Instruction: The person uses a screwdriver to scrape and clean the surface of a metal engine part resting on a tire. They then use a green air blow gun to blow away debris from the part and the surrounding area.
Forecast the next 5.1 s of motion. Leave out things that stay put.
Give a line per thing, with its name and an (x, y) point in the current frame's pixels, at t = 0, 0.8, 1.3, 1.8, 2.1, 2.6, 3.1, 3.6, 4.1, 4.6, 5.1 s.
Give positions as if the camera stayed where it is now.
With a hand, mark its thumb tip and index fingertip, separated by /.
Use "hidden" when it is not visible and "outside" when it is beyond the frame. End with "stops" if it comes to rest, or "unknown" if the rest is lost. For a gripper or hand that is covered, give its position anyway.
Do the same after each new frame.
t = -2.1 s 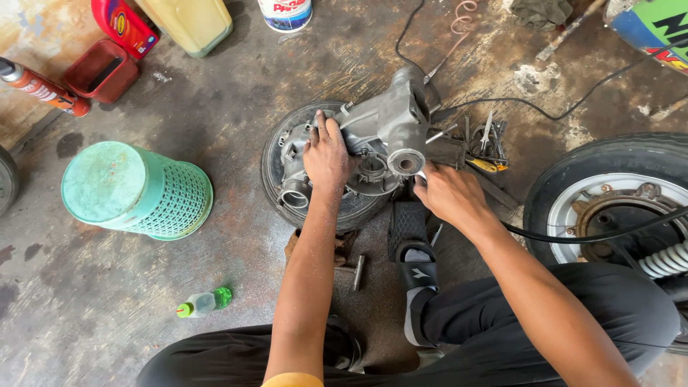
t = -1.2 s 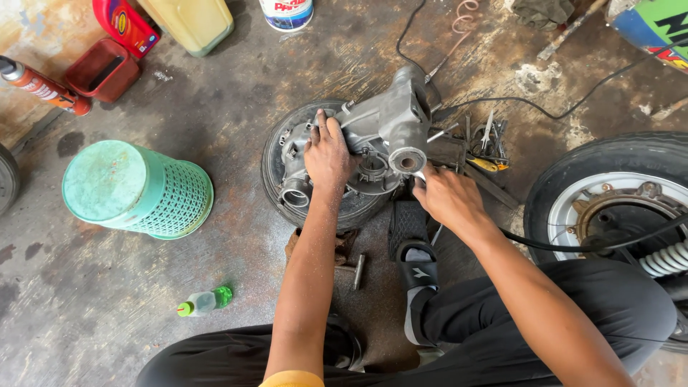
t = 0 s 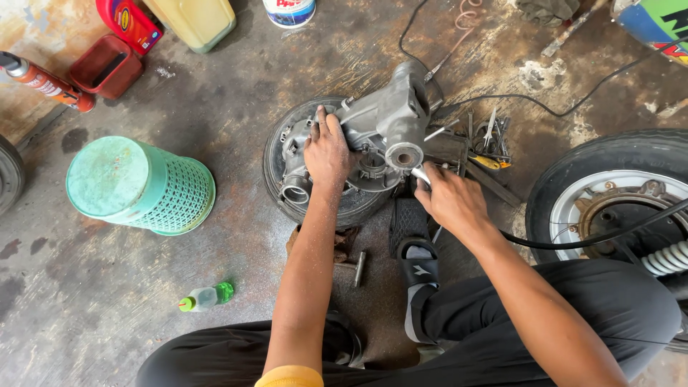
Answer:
grey metal engine casing: (363, 130) (353, 141) (363, 142) (363, 138) (363, 132) stops
left hand: (357, 156)/(329, 121) (338, 149)/(320, 127) (341, 145)/(332, 126) (354, 160)/(330, 124) (362, 159)/(332, 126) stops

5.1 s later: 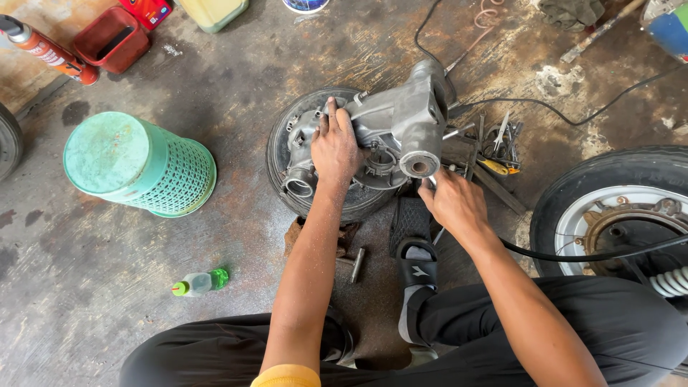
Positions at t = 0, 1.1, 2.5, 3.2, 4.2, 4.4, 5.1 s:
right hand: (426, 185)/(434, 176) (425, 184)/(434, 179) (418, 181)/(433, 189) (419, 180)/(432, 191) (428, 189)/(439, 182) (419, 186)/(431, 181) (417, 184)/(429, 185)

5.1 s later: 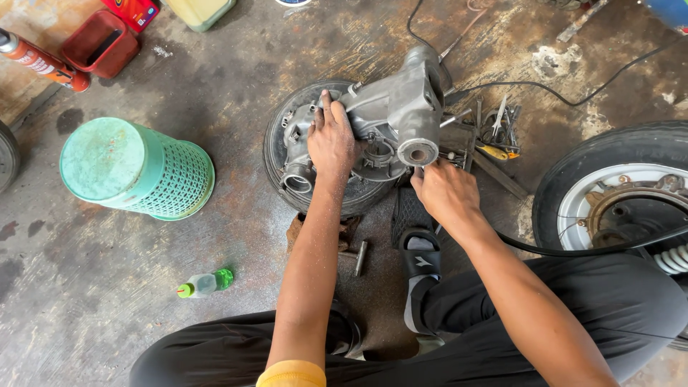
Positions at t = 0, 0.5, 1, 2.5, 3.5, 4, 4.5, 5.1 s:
grey metal engine casing: (372, 120) (373, 120) (362, 118) (350, 109) (340, 110) (342, 116) (331, 120) (329, 124)
silver screwdriver-like rotary tool with black cable: (423, 169) (422, 169) (441, 154) (454, 161) (465, 162) (451, 165) (439, 171) (437, 172)
left hand: (362, 146)/(335, 110) (362, 146)/(335, 111) (359, 148)/(332, 110) (355, 130)/(324, 98) (342, 147)/(311, 101) (343, 151)/(315, 108) (343, 159)/(306, 117) (332, 159)/(299, 122)
right hand: (415, 174)/(427, 174) (415, 175)/(428, 175) (438, 166)/(449, 157) (451, 167)/(457, 159) (449, 160)/(457, 144) (437, 162)/(444, 129) (428, 159)/(430, 143) (426, 157)/(429, 149)

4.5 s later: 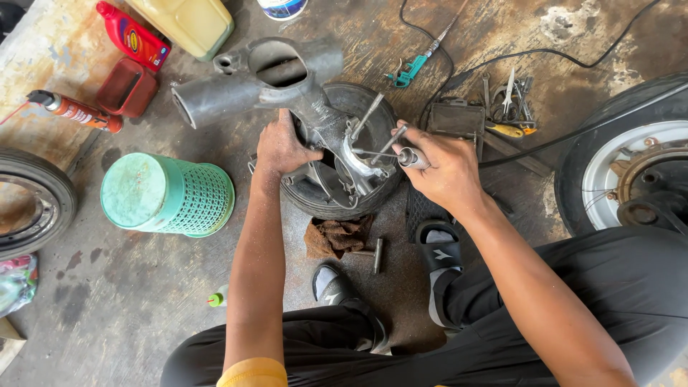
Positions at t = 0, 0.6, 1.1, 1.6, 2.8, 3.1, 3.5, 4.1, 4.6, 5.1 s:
grey metal engine casing: (317, 120) (318, 124) (319, 127) (329, 131) (329, 140) (328, 140) (324, 141) (309, 145) (304, 146) (276, 143)
silver screwdriver-like rotary tool with black cable: (412, 158) (410, 160) (408, 158) (418, 143) (426, 133) (426, 134) (425, 136) (446, 113) (440, 144) hidden
left hand: (333, 156)/(294, 121) (325, 158)/(290, 126) (328, 160)/(292, 132) (281, 160)/(305, 130) (313, 133)/(286, 103) (313, 134)/(297, 115) (325, 142)/(293, 104) (308, 97)/(301, 105) (303, 110)/(281, 108) (277, 124)/(259, 115)
right hand: (400, 147)/(398, 131) (397, 146)/(398, 138) (395, 145)/(396, 137) (406, 135)/(405, 128) (417, 124)/(416, 120) (414, 126)/(414, 122) (415, 127)/(416, 122) (427, 113)/(432, 100) (453, 149)/(459, 138) (414, 101)/(420, 89)

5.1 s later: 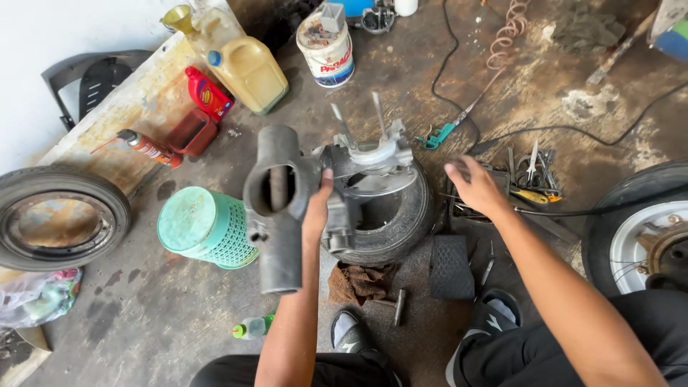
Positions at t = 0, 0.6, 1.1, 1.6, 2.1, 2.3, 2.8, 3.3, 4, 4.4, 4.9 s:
grey metal engine casing: (328, 188) (382, 218) (398, 217) (386, 222) (386, 215) (386, 215) (379, 206) (366, 184) (367, 165) (388, 165) (416, 154)
left hand: (334, 173)/(317, 163) (401, 214)/(393, 207) (421, 227)/(387, 203) (398, 220)/(384, 206) (382, 213)/(369, 202) (381, 211)/(368, 199) (373, 205)/(358, 198) (388, 220)/(381, 221) (360, 220)/(328, 217) (346, 203)/(316, 201) (392, 155)/(377, 142)
right hand: (451, 168)/(456, 159) (500, 180)/(501, 151) (515, 185)/(521, 147) (505, 189)/(510, 146) (498, 193)/(504, 150) (497, 194)/(501, 154) (473, 187)/(482, 144) (397, 162)/(381, 130) (395, 152)/(395, 107) (508, 105)/(504, 106) (482, 161)/(481, 141)

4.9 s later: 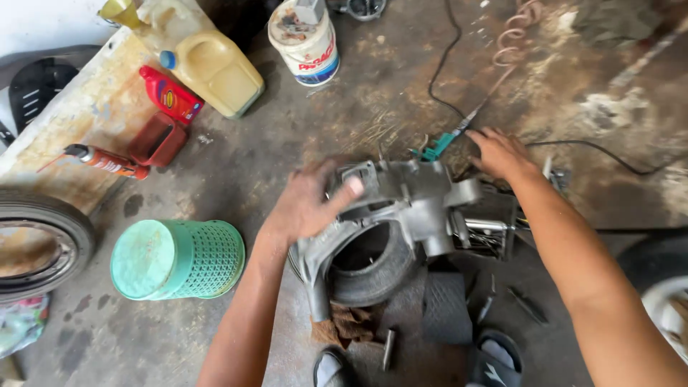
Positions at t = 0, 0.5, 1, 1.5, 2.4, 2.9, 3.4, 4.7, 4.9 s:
grey metal engine casing: (382, 210) (414, 171) (398, 181) (366, 234) (336, 257) stops
green air blow gun: (437, 146) (436, 149) (469, 95) (492, 164) outside outside outside outside outside
left hand: (358, 191)/(343, 166) (358, 216)/(365, 152) (345, 208)/(349, 149) (339, 196)/(328, 150) (131, 247)/(89, 234) (89, 300)/(54, 273) (129, 295)/(99, 258) (208, 281)/(181, 245) (260, 263)/(250, 230)
right hand: (467, 159)/(466, 134) (449, 153)/(434, 149) (471, 118)/(475, 100) (459, 136)/(465, 106) outside (171, 385)/(167, 354) (160, 342)/(169, 311) (223, 343)/(220, 318) (276, 333)/(269, 309)

